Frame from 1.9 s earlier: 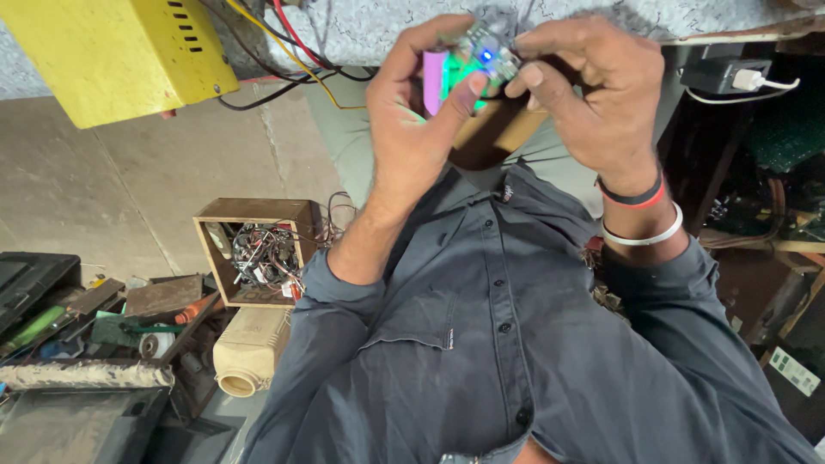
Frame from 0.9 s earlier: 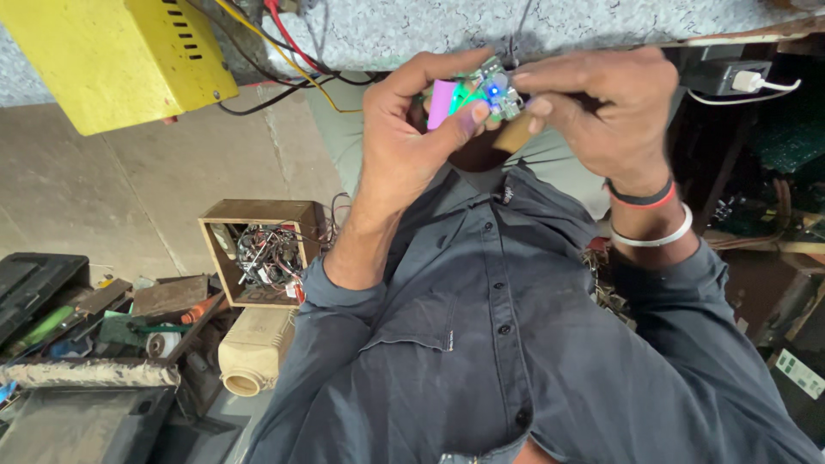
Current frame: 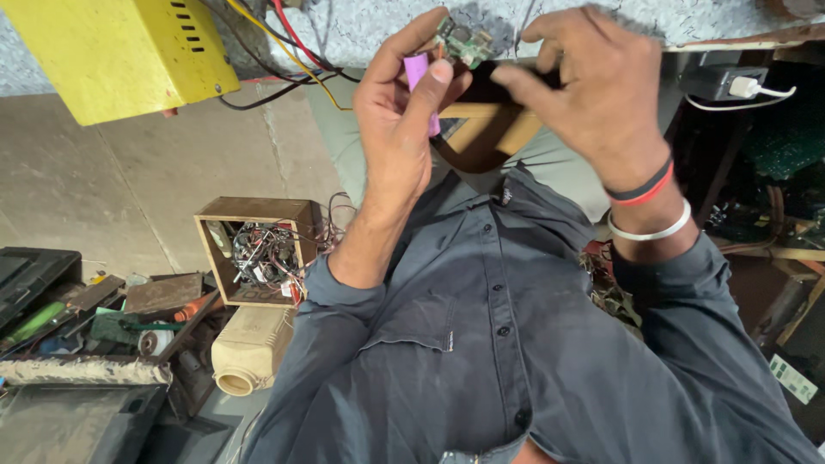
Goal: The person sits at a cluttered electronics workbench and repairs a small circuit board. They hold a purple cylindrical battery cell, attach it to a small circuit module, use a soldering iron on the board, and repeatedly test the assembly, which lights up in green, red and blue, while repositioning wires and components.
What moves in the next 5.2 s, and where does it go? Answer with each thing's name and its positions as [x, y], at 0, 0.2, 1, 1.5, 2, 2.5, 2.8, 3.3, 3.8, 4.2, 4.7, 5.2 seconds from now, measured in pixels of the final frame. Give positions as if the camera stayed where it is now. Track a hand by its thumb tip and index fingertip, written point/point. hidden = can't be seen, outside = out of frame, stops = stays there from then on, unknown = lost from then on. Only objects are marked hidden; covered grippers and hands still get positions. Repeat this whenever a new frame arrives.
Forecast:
small circuit board with LEDs: [464, 43] [478, 59] [496, 40] [493, 24] [519, 21] [526, 24] [525, 23] [518, 25] [512, 25] [515, 24] [520, 23] [501, 8]
purple cylindrical battery: [420, 90] [434, 103] [466, 122] [462, 107] [482, 80] [489, 80] [489, 79] [491, 76] [486, 77] [488, 75] [491, 75] [485, 82]
thin white cable with connector: [518, 41] [528, 55] [600, 22] [584, 21] [602, 17] [604, 13] [603, 12] [599, 6] [601, 8] [600, 8] [598, 8] [574, 17]
left hand: [446, 67]/[438, 26] [452, 66]/[454, 36] [468, 62]/[473, 42] [463, 44]/[467, 49] [510, 60]/[499, 46] [518, 66]/[502, 50] [519, 68]/[503, 52] [523, 67]/[502, 55] [515, 66]/[497, 59] [516, 63]/[498, 64] [517, 62]/[501, 52] [499, 45]/[485, 40]
right hand: [509, 72]/[534, 43] [526, 63]/[530, 54] [574, 42]/[561, 38] [554, 35]/[563, 25] [569, 24]/[580, 37] [569, 19]/[578, 12] [567, 24]/[576, 17] [556, 19]/[572, 14] [556, 21]/[568, 18] [557, 21]/[569, 21] [554, 18]/[557, 19] [566, 37]/[555, 10]

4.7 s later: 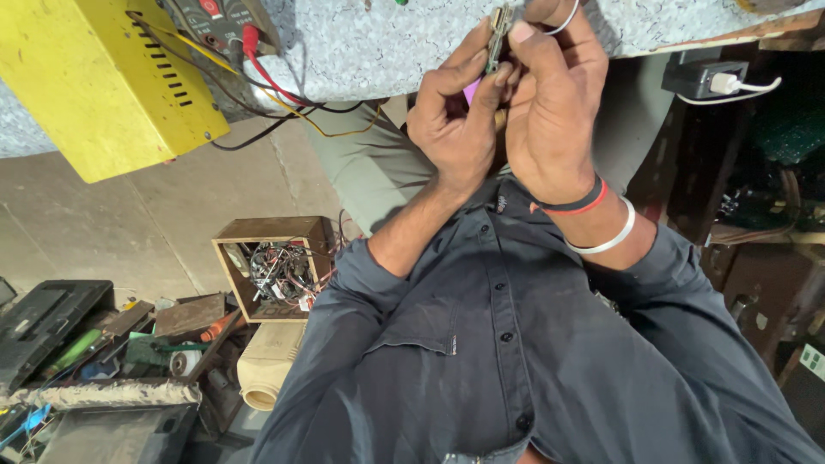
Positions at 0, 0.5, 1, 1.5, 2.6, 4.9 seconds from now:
small circuit board with LEDs: [496, 39] [476, 26] [507, 27] [510, 31] [512, 36] [466, 0]
purple cylindrical battery: [473, 90] [468, 98] [464, 76] [464, 77] [462, 95] [441, 83]
thin white cable with connector: [567, 21] [545, 30] [539, 35] [534, 40] hidden [540, 13]
left hand: [498, 75]/[481, 68] [478, 61]/[464, 57] [497, 66]/[486, 54] [499, 68]/[488, 56] [496, 74]/[485, 55] outside
right hand: [525, 34]/[528, 35] [538, 51]/[527, 26] [544, 30]/[544, 9] [556, 25]/[547, 13] [552, 35]/[547, 19] unknown

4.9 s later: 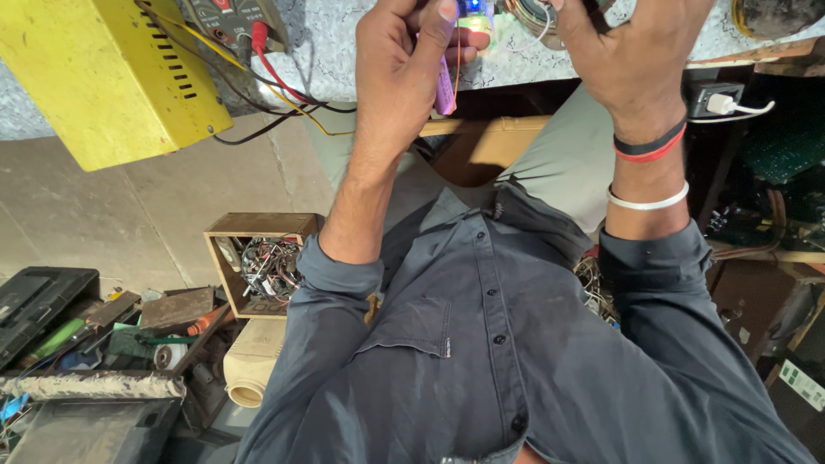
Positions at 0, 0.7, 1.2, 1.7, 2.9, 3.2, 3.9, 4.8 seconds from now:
small circuit board with LEDs: [473, 8] [474, 7] [479, 12] [485, 13] [469, 6] [477, 16] [475, 28] [479, 29]
purple cylindrical battery: [445, 88] [445, 87] [446, 92] [449, 100] [423, 22] [440, 47] [431, 47] [431, 45]
thin white cable with connector: [545, 24] [545, 27] [509, 55] [524, 23] [505, 46] [517, 46] [524, 60] [522, 62]
left hand: [447, 1]/outside [445, 2]/outside [457, 7]/[472, 4] [468, 8]/[477, 16] [426, 49]/outside [469, 51]/outside [463, 42]/[454, 17] [464, 42]/[452, 15]

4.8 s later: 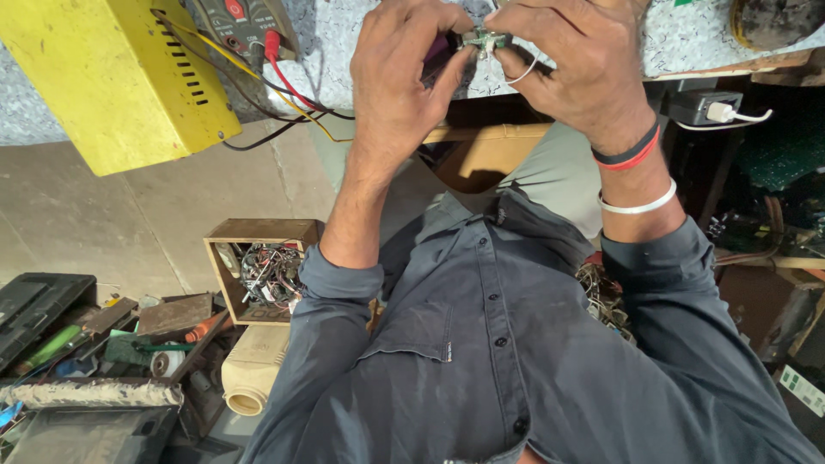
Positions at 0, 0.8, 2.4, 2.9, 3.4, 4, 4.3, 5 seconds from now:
small circuit board with LEDs: [485, 39] [484, 37] [477, 47] [477, 47] [474, 38] [467, 26] [467, 34] [468, 37]
purple cylindrical battery: [437, 54] [436, 52] [422, 50] [423, 52] [425, 44] [424, 40] [423, 45] [424, 50]
thin white cable with connector: [526, 71] [528, 72] [504, 63] [510, 56] hidden hidden hidden [531, 54]
left hand: [469, 51]/[458, 25] [467, 51]/[466, 18] [460, 41]/[446, 37] [460, 40]/[447, 34] [461, 36]/[444, 19] [457, 58]/[441, 5] [458, 59]/[445, 16] [457, 68]/[443, 17]
right hand: [516, 50]/[508, 31] [513, 56]/[516, 32] [528, 77]/[536, 70] [541, 64]/[549, 71] [543, 68]/[555, 49] [640, 72]/[655, 62] [569, 60]/[568, 59] [534, 46]/[573, 68]

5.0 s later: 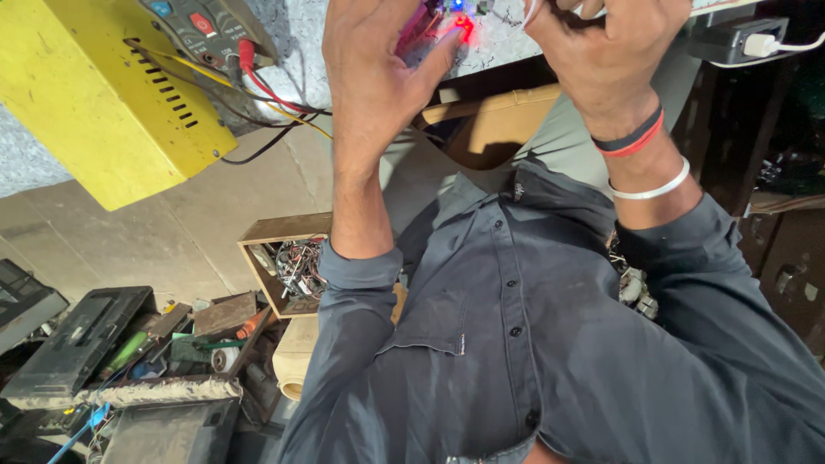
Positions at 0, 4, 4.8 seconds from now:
small circuit board with LEDs: [458, 6] [477, 21] [478, 36]
thin white cable with connector: [530, 13] [524, 56] [533, 39]
left hand: [450, 41]/outside [461, 38]/[448, 11] [453, 40]/[448, 27]
right hand: [532, 2]/[579, 20] [531, 17]/[523, 34] [514, 45]/[505, 25]

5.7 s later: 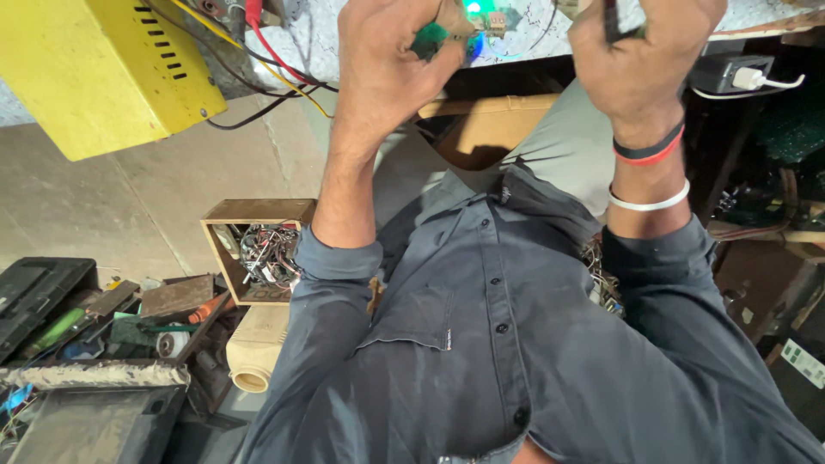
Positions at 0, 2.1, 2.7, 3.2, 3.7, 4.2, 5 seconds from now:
small circuit board with LEDs: [482, 23] [493, 13] [494, 21] [504, 21] [504, 23] [494, 26] [491, 34]
thin white cable with connector: hidden [528, 57] hidden hidden hidden hidden [499, 9]
right hand: [595, 9]/[587, 4] [512, 40]/[518, 37] [522, 32]/[525, 37] [495, 35]/[520, 39] [505, 30]/[525, 12] [507, 44]/[536, 7] [495, 57]/[518, 16]

